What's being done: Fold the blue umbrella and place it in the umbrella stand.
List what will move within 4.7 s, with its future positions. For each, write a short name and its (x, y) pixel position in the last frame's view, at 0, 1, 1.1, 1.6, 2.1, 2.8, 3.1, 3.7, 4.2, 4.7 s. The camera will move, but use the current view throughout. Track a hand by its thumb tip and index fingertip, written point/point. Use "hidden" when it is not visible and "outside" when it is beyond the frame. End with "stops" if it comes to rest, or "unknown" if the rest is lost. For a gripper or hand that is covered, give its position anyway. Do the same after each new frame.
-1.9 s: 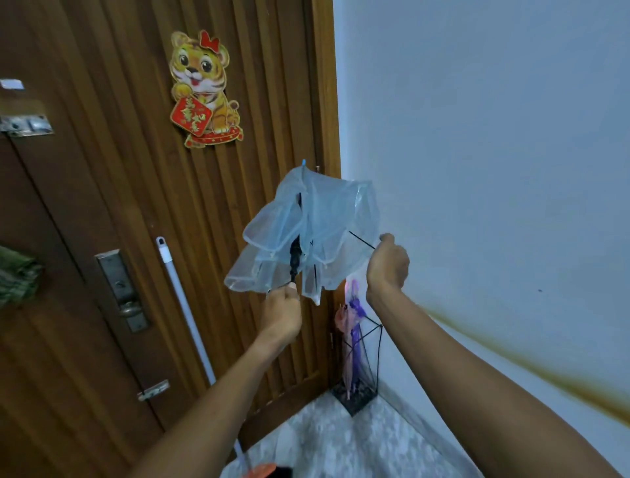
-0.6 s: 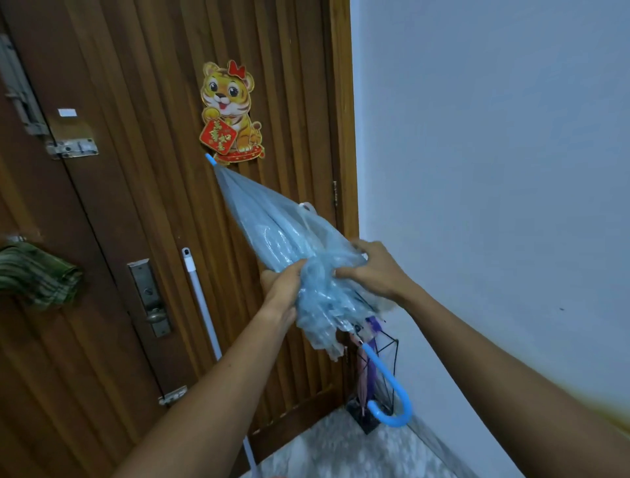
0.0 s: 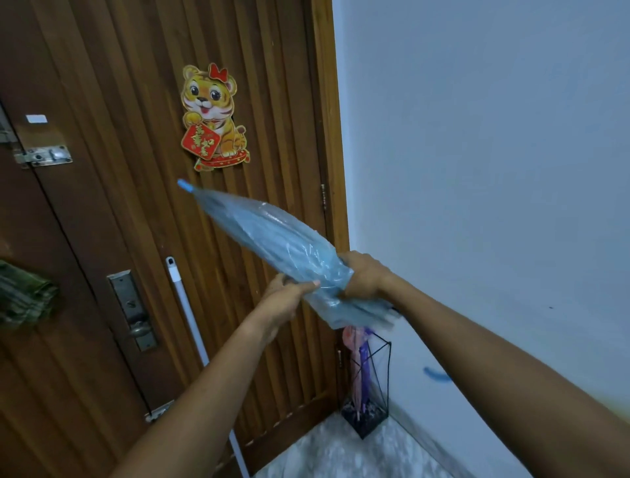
translucent blue umbrella: (300, 258) (282, 283) (295, 279) (285, 260) (290, 265) (289, 271) (292, 275) (288, 267) (283, 263) (282, 264)
left hand: (325, 281)/(314, 274) (284, 298)/(283, 256) (288, 298)/(285, 253) (284, 288)/(271, 285) (288, 287)/(272, 259) (304, 295)/(285, 273) (323, 294)/(305, 267) (307, 263)/(299, 262) (300, 263)/(280, 259) (301, 274)/(278, 268)
right hand: (332, 299)/(331, 273) (308, 263)/(308, 252) (309, 261)/(310, 252) (323, 247)/(314, 257) (289, 224)/(298, 247) (326, 240)/(318, 257) (322, 245)/(337, 255) (325, 245)/(339, 254) (330, 230)/(326, 245) (337, 219)/(326, 230)

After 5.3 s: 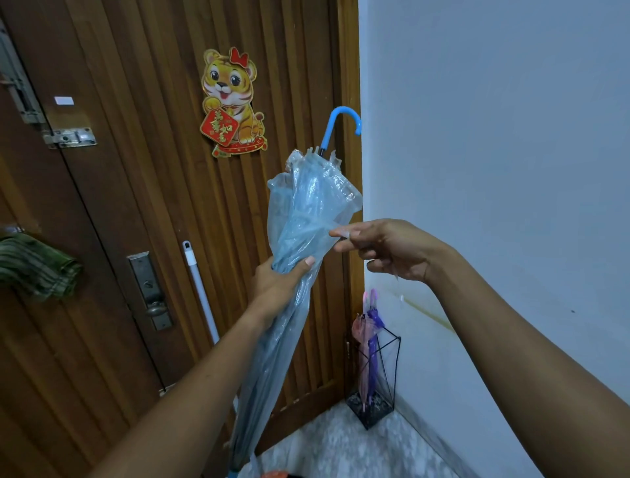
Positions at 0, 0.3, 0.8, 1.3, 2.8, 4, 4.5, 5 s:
translucent blue umbrella: (295, 254) (295, 255) (293, 253) (307, 267) (311, 277) (317, 266) (326, 272) (316, 270)
left hand: (315, 258)/(302, 254) (315, 260)/(298, 254) (311, 260)/(302, 256) (317, 261)/(332, 275) (308, 313)/(328, 307) (327, 297)/(341, 287) (367, 288)/(333, 261) (328, 305)/(328, 293)
right hand: (351, 237)/(333, 237) (349, 227)/(340, 236) (338, 230)/(353, 222) (331, 233)/(334, 231) (329, 245)/(327, 240) (329, 238)/(341, 263) (312, 248)/(326, 255) (341, 245)/(348, 255)

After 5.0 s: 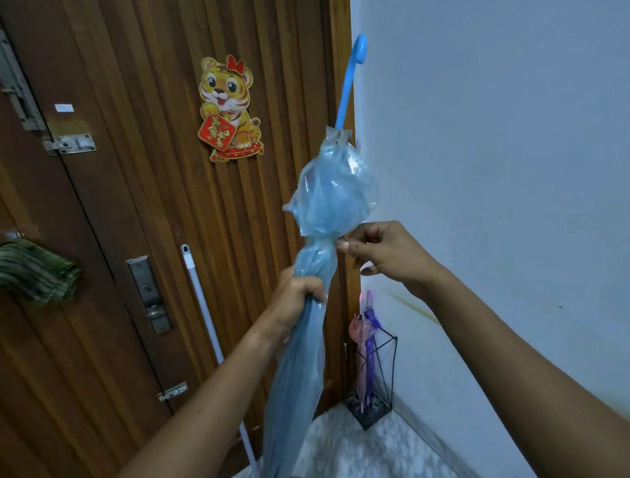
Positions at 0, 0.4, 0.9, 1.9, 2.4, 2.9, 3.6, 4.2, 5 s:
translucent blue umbrella: (315, 266) (328, 267) (302, 260) (315, 271) (327, 275) (334, 273) (333, 277) (366, 275) (357, 255)
left hand: (326, 299)/(327, 288) (335, 283)/(338, 262) (315, 289)/(312, 285) (327, 256)/(321, 239) (330, 255)/(323, 237) (336, 255)/(335, 239) (334, 263)/(339, 255) (355, 251)/(351, 237) (357, 258)/(352, 242)
right hand: (338, 243)/(345, 252) (329, 238)/(347, 250) (316, 241)/(319, 245) (331, 236)/(328, 233) (337, 237)/(336, 239) (347, 237)/(350, 238) (342, 240)/(351, 234) (366, 266)/(372, 239) (366, 254)/(359, 242)

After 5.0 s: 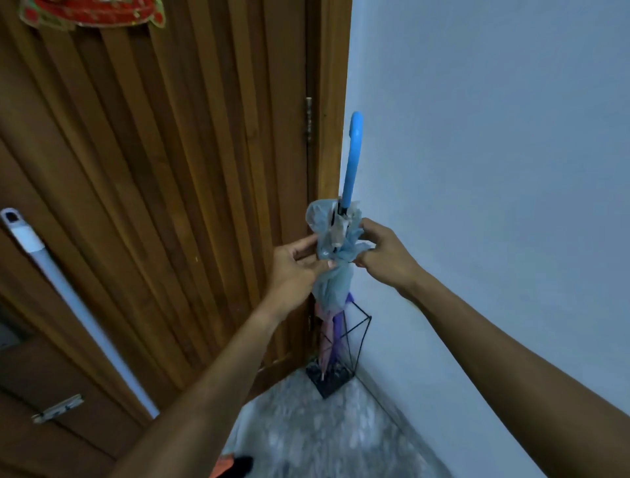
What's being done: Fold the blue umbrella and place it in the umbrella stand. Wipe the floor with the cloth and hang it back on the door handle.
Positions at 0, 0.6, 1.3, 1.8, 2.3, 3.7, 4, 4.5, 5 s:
translucent blue umbrella: (336, 258) (352, 256) (345, 304) (351, 305) (344, 312) stops
left hand: (335, 265)/(329, 235) (340, 268)/(344, 263) (346, 306)/(345, 305) (346, 308)/(347, 308) (337, 313)/(335, 313) outside outside outside outside
right hand: (352, 260)/(341, 237) (355, 263)/(355, 252) (354, 313)/(349, 311) (354, 309)/(357, 305) (355, 317)/(359, 307) outside outside outside outside

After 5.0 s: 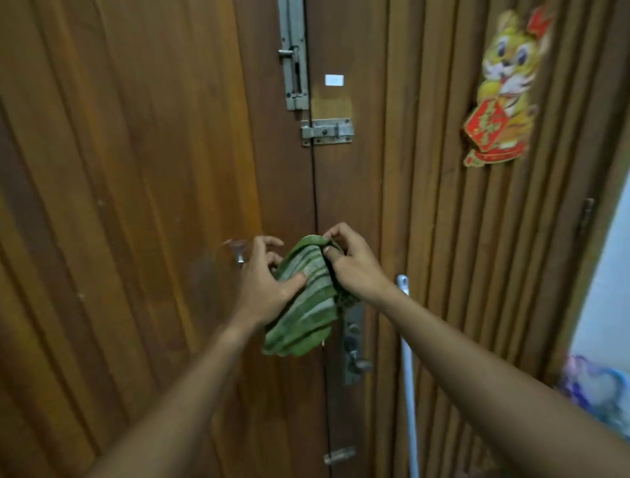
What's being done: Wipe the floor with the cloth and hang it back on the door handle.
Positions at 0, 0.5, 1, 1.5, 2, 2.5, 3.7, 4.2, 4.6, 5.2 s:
green plaid cloth: (307, 296) (603, 377) outside outside outside outside outside outside outside outside
left hand: (309, 268)/(287, 250) (539, 348)/(532, 327) outside outside outside outside outside outside outside outside
right hand: (326, 247)/(324, 247) (621, 357)/(609, 355) outside outside outside outside outside outside outside outside

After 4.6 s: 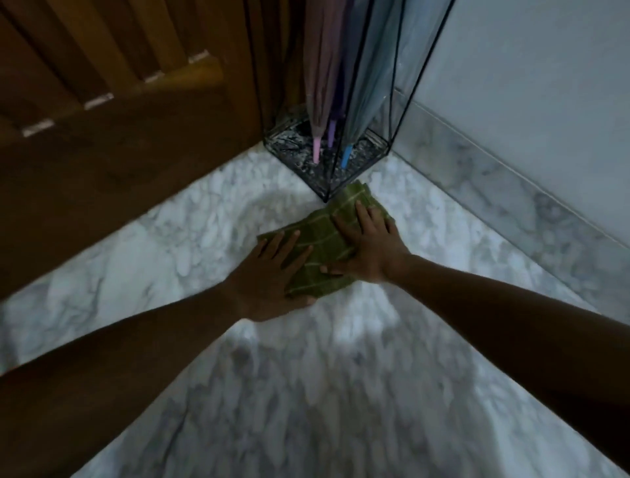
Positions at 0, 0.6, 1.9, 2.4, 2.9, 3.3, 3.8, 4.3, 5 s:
green plaid cloth: (323, 244) (230, 201) (353, 237) (375, 206) (422, 277) (360, 321) (278, 247) (291, 265) hidden
left hand: (315, 299)/(310, 246) (219, 247)/(213, 205) (348, 291)/(339, 244) (372, 246)/(358, 208) (402, 326)/(403, 275) (328, 383)/(326, 330) (261, 287)/(256, 240) (265, 268)/(262, 263) unknown
right hand: (324, 266)/(336, 214) (228, 220)/(246, 174) (358, 268)/(359, 212) (376, 225)/(388, 186) (418, 306)/(437, 250) (351, 355)/(372, 294) (283, 279)/(286, 227) (303, 266)/(303, 264) unknown

